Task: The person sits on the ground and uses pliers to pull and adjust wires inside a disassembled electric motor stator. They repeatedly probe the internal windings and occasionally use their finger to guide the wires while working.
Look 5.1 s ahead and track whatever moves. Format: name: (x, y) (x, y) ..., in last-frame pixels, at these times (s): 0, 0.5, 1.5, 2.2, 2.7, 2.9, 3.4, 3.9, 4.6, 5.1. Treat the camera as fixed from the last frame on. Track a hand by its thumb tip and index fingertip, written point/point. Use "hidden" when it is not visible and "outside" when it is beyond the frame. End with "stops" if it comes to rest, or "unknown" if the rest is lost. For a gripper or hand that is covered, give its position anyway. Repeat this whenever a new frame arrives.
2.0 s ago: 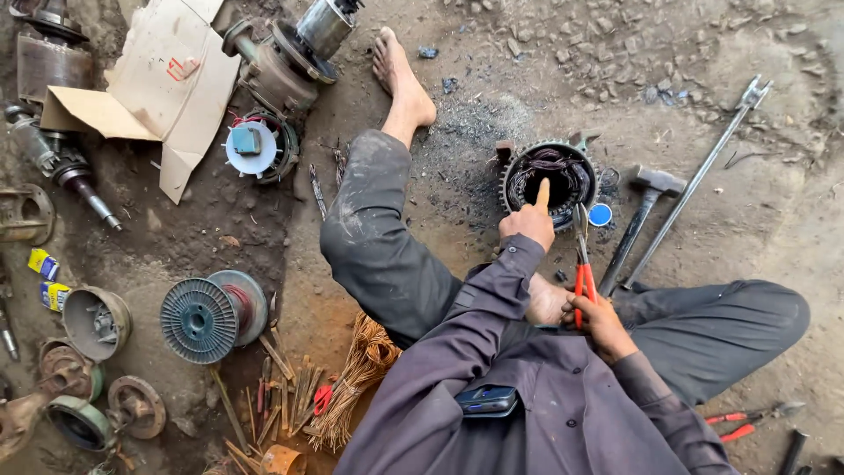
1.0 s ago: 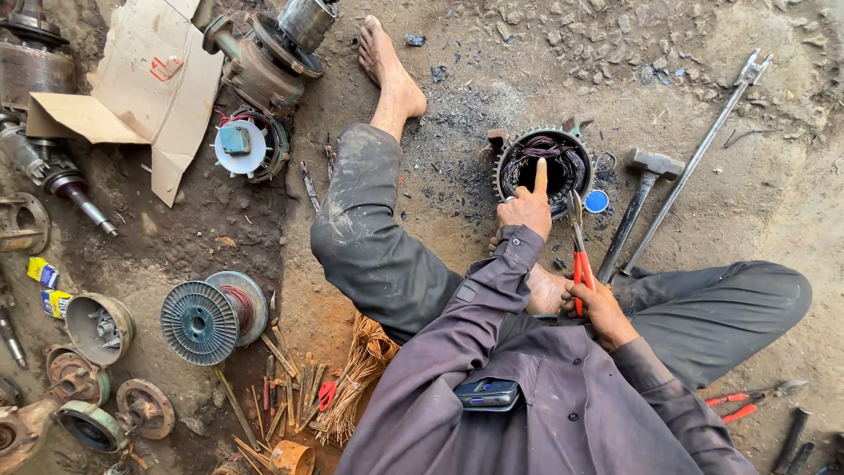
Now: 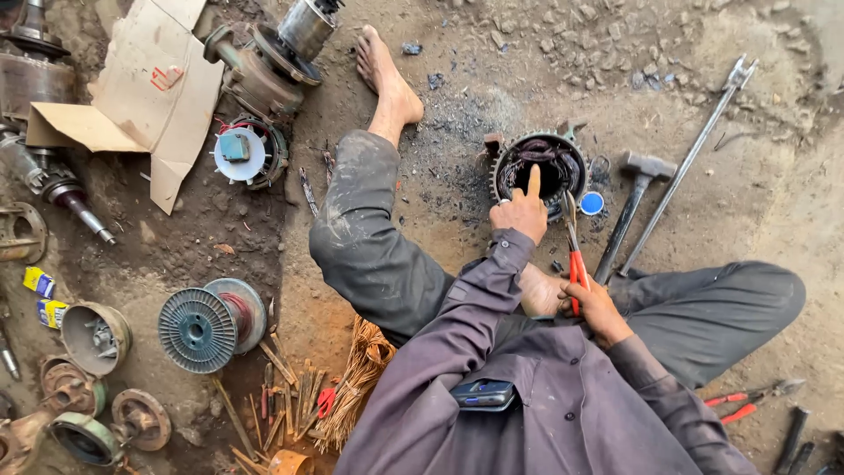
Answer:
long red-handled pliers: (575, 251) (572, 251) (573, 252) (573, 253) (575, 251) (574, 250) (574, 253) (575, 249) (569, 218) (559, 217)
left hand: (540, 202)/(534, 163) (534, 200)/(533, 158) (536, 203)/(535, 160) (536, 201)/(534, 160) (533, 198)/(533, 154) (536, 200)/(529, 160) (530, 196)/(535, 163) (531, 195)/(534, 157) (530, 186)/(529, 167) (534, 186)/(530, 167)
right hand: (567, 286)/(563, 277) (565, 285)/(562, 276) (566, 286)/(562, 277) (565, 287)/(562, 277) (567, 285)/(563, 275) (567, 283)/(564, 274) (565, 286)/(562, 277) (567, 284)/(564, 276) (570, 246)/(568, 254) (548, 236)/(548, 251)

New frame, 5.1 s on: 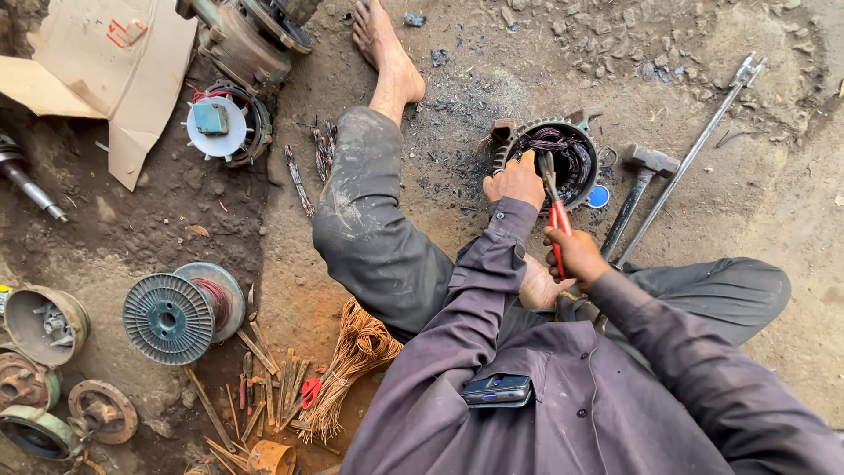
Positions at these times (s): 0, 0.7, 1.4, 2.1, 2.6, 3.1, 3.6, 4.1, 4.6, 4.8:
long red-handled pliers: (557, 208) (584, 252) (583, 250) (581, 249) (579, 251) (580, 248) (571, 236) (570, 246) stops
left hand: (533, 176)/(530, 156) (561, 192)/(523, 154) (547, 162)/(533, 142) (543, 173)/(538, 153) (536, 152)/(529, 149) (534, 160)/(533, 144) (552, 176)/(538, 155) (547, 173)/(535, 148) (541, 171)/(532, 148) (540, 167)/(535, 144)
right hand: (545, 227)/(543, 242) (573, 281)/(558, 280) (570, 279)/(556, 279) (568, 280)/(556, 279) (566, 281)/(554, 279) (567, 279)/(556, 275) (563, 272)/(554, 266) (562, 279)/(555, 276) stops

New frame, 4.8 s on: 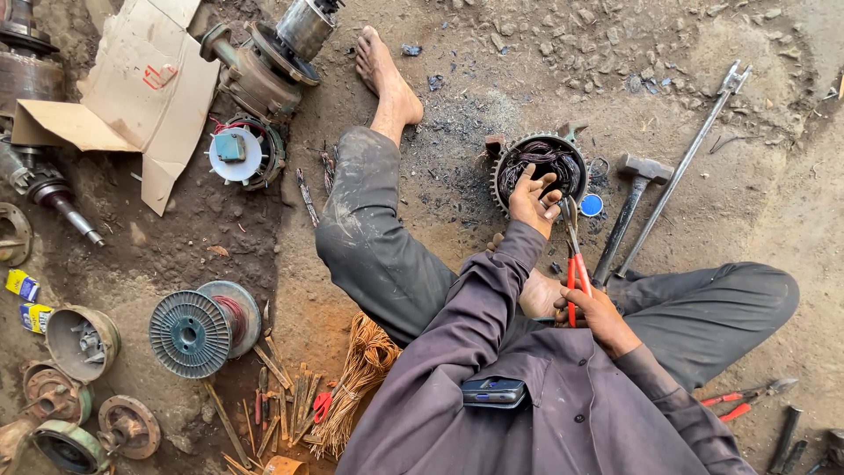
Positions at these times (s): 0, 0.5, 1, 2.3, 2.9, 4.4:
long red-handled pliers: (575, 255) (571, 256) (569, 256) (554, 223) (557, 241) (568, 223)
left hand: (537, 179)/(532, 158) (533, 174)/(538, 157) (527, 179)/(535, 173) (534, 181)/(539, 179) (517, 172)/(509, 167) (525, 156)/(522, 149)
right hand: (567, 288)/(562, 285) (566, 290)/(559, 293) (567, 296)/(561, 289) (545, 240)/(550, 244) (547, 264)/(548, 252) (564, 255)/(558, 251)

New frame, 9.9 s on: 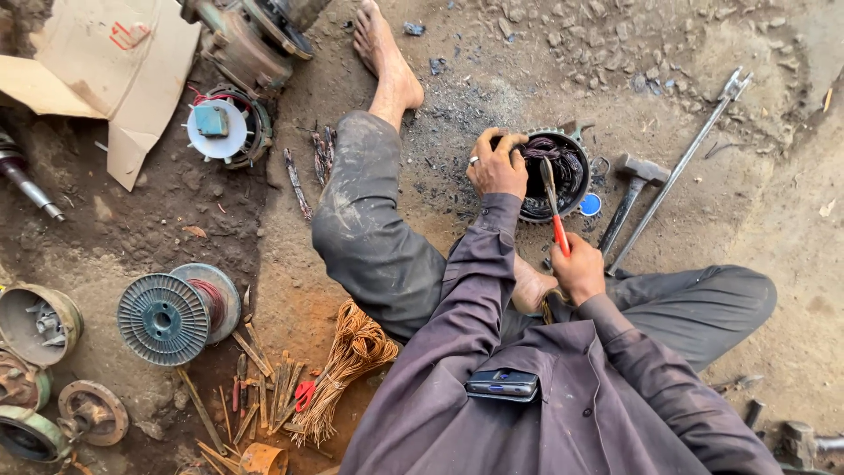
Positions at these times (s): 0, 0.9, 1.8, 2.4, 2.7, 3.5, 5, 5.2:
long red-handled pliers: (555, 215) (587, 201) (577, 215) (568, 215) (562, 215) (545, 217) (568, 221) (549, 199)
left hand: (520, 153)/(524, 141) (529, 171)/(531, 155) (562, 214)/(577, 182) (548, 214)/(564, 177) (546, 213)/(562, 179) (532, 180)/(526, 163) (594, 210)/(581, 192) (597, 212)/(588, 192)
right hand: (556, 244)/(558, 238) (604, 236)/(607, 203) (590, 235)/(572, 238) (574, 226)/(553, 242) (562, 219)/(545, 240) (538, 230)/(529, 248) (577, 230)/(568, 246) (554, 229)/(533, 235)

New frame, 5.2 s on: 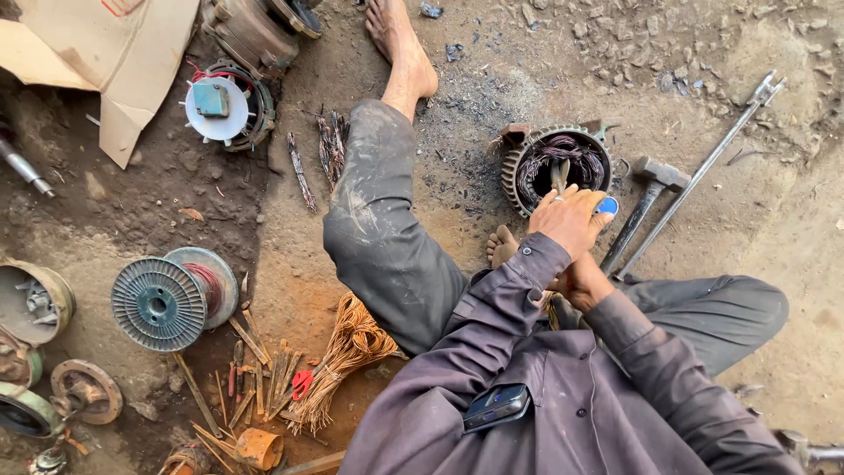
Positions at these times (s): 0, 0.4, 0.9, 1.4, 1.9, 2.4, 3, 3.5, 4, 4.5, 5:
long red-handled pliers: (561, 198) (562, 193) (560, 195) (592, 260) (594, 261) (595, 263) (598, 260) (595, 260) (581, 255) stops
left hand: (611, 215)/(602, 194) (618, 217)/(608, 190) (607, 214)/(597, 194) (564, 184)/(553, 158) (568, 176)/(546, 147) (589, 201)/(564, 149) (557, 157)/(555, 144) (553, 173)/(560, 162) (551, 187)/(547, 144) (550, 194)/(557, 151) (552, 197)/(554, 151)
right hand: (564, 229)/(541, 234) (561, 224)/(539, 232) (548, 224)/(528, 229) (581, 295)/(564, 295) (579, 294)/(560, 292) (580, 293)/(561, 293) (582, 290)/(562, 288) (580, 290)/(563, 289) (569, 290)/(558, 288) stops

